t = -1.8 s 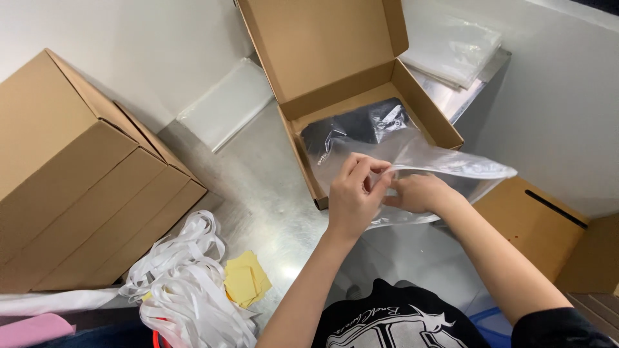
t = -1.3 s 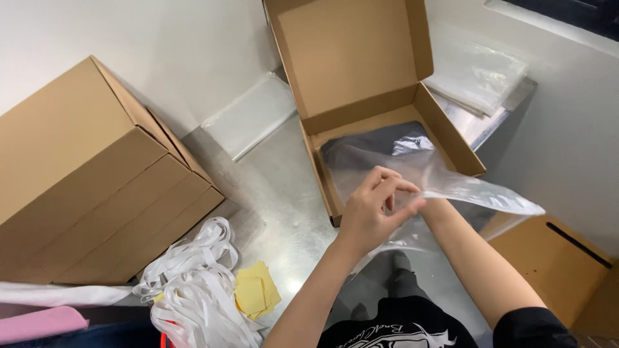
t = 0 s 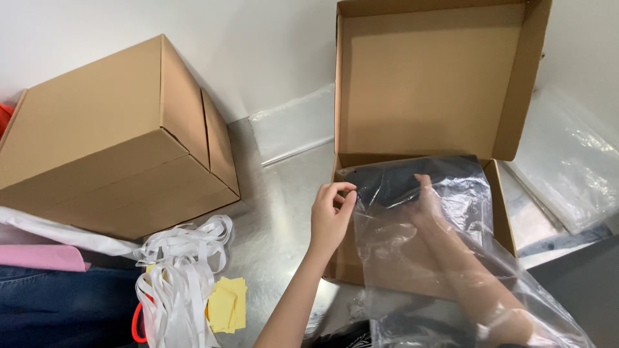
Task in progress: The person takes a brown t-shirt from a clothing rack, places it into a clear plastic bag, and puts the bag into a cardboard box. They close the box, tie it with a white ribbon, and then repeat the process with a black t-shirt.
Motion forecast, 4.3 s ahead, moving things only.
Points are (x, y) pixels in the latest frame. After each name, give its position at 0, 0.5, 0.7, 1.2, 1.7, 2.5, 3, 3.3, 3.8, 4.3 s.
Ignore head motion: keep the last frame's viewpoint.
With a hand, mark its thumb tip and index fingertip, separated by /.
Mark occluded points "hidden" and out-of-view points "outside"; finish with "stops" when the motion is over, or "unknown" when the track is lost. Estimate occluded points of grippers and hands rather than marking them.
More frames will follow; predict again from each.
clear plastic zip bag: (450, 266) (482, 235) (467, 227) (379, 214) (350, 197) (345, 205) stops
black printed t-shirt: (416, 184) (434, 168) (425, 174) (436, 222) (461, 266) (502, 261) outside outside outside outside
left hand: (355, 193)/(353, 190) (356, 187)/(364, 193) (335, 183)/(345, 184) (233, 193)/(242, 187) (215, 204)/(220, 198) (273, 238)/(241, 236) outside/(453, 326) outside/(476, 332) outside (462, 325)/(485, 341)
right hand: (404, 196)/(418, 182) (434, 165)/(431, 174) (420, 171)/(415, 172) (462, 240)/(429, 210) (469, 271)/(438, 242) (505, 254)/(512, 241) outside/(509, 335) outside outside outside

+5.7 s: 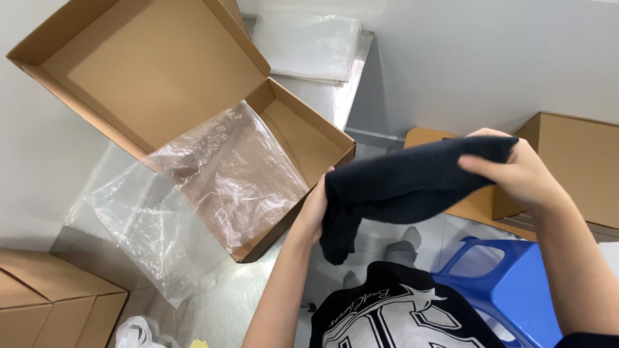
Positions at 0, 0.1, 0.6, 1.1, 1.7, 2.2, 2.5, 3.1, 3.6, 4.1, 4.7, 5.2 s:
black printed t-shirt: (406, 186) (415, 177) (455, 184) (425, 199) (438, 192) (439, 209) (410, 222) (374, 227) (358, 315) outside outside outside
left hand: (335, 171)/(350, 177) (329, 163)/(351, 161) (404, 199)/(398, 160) (372, 171)/(377, 167) (427, 203)/(409, 164) (429, 193)/(416, 205) (421, 189)/(399, 204) (360, 213)/(356, 216) outside outside outside outside
right hand: (463, 163)/(462, 149) (470, 143)/(465, 141) (484, 145)/(471, 135) (473, 167)/(484, 107) (464, 139)/(455, 150) (475, 148)/(469, 144) (470, 184)/(451, 194) (388, 210)/(374, 208) (315, 241)/(306, 239) outside outside unknown

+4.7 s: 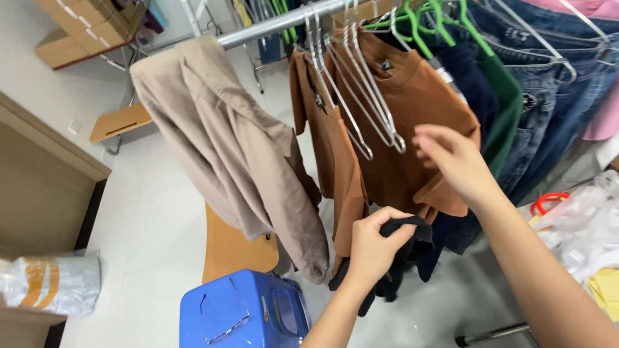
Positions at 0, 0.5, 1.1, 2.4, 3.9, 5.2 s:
black printed t-shirt: (397, 259) (377, 274) (390, 279) (438, 268) (450, 291) (418, 275)
silver wire hanger: (377, 92) (377, 92) (362, 74) (437, 186) (593, 234) (454, 234)
left hand: (411, 226)/(415, 220) (390, 218)/(394, 211) (385, 229)/(390, 226) (437, 212)/(440, 202) (445, 237)/(433, 242) (336, 201)/(338, 203)
right hand: (420, 142)/(415, 133) (364, 109)/(371, 99) (369, 118)/(365, 111) (517, 266)/(496, 260) (591, 241)/(571, 257) (502, 217)/(499, 238)

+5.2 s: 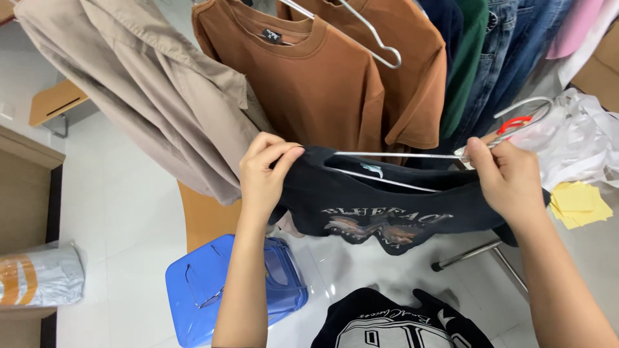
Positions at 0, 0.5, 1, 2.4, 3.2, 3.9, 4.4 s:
black printed t-shirt: (387, 208) (384, 209) (349, 205) (276, 123) (299, 109) (461, 271) (461, 271)
silver wire hanger: (426, 166) (390, 170) (354, 163) (225, 8) (243, 24) hidden hidden
left hand: (301, 148)/(303, 150) (339, 164)/(339, 159) (297, 134)/(302, 134) (293, 133)/(280, 114) (364, 171)/(364, 156) outside outside
right hand: (472, 142)/(469, 164) (398, 151)/(400, 163) (455, 207)/(437, 214) (253, 57)/(245, 51) (371, 144)/(368, 138) outside outside

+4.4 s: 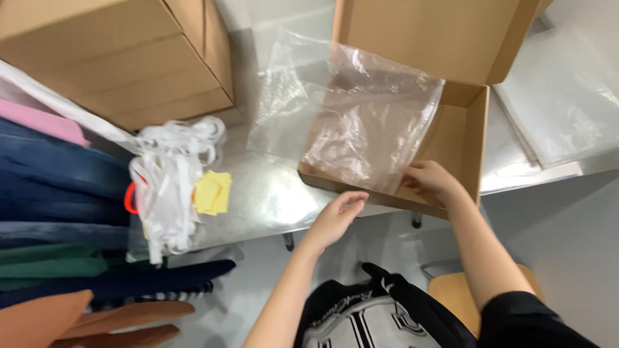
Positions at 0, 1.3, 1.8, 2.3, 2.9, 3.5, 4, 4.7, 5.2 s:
clear plastic zip bag: (343, 111) (341, 131) (414, 145) (411, 168) (408, 183) (411, 183) (425, 183) (411, 210) (372, 232)
left hand: (362, 205)/(367, 197) (332, 161)/(331, 155) (288, 192)/(292, 187) (309, 192)/(301, 184) (295, 189)/(287, 179) (287, 181)/(295, 177) (271, 191)/(257, 184) (357, 173)/(359, 182) (325, 191)/(332, 204)
right hand: (400, 171)/(405, 172) (429, 177)/(423, 166) (507, 182)/(503, 178) (507, 154)/(501, 154) (493, 155)/(492, 145) (488, 130)/(486, 124) (481, 115)/(473, 124) (362, 166)/(356, 169) (337, 184)/(334, 194)

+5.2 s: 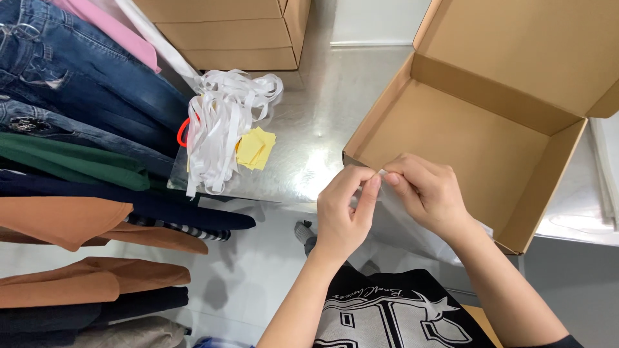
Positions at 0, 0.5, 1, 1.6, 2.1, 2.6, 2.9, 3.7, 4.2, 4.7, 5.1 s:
clear plastic zip bag: (411, 232) (397, 236) (343, 188) (363, 180) (402, 173) (402, 180) (402, 174) (432, 183) (440, 163) (424, 147) (536, 134)
left hand: (376, 174)/(379, 190) (367, 166)/(372, 179) (257, 151)/(267, 158) (263, 130)/(272, 137) (316, 95)/(315, 90) (329, 176)/(334, 176) (323, 172)/(330, 173) (329, 126)/(334, 124) (338, 131)/(331, 84) (322, 132)/(301, 97) (414, 136)/(422, 123)
right hand: (389, 172)/(382, 181) (376, 168)/(373, 177) (437, 164)/(437, 167) (441, 198)/(434, 198) (494, 127)/(488, 137) (477, 185)/(474, 210) (485, 204)/(475, 208) (600, 147)/(599, 162) (594, 156)/(587, 143) (522, 173)/(518, 155) (615, 204)/outside

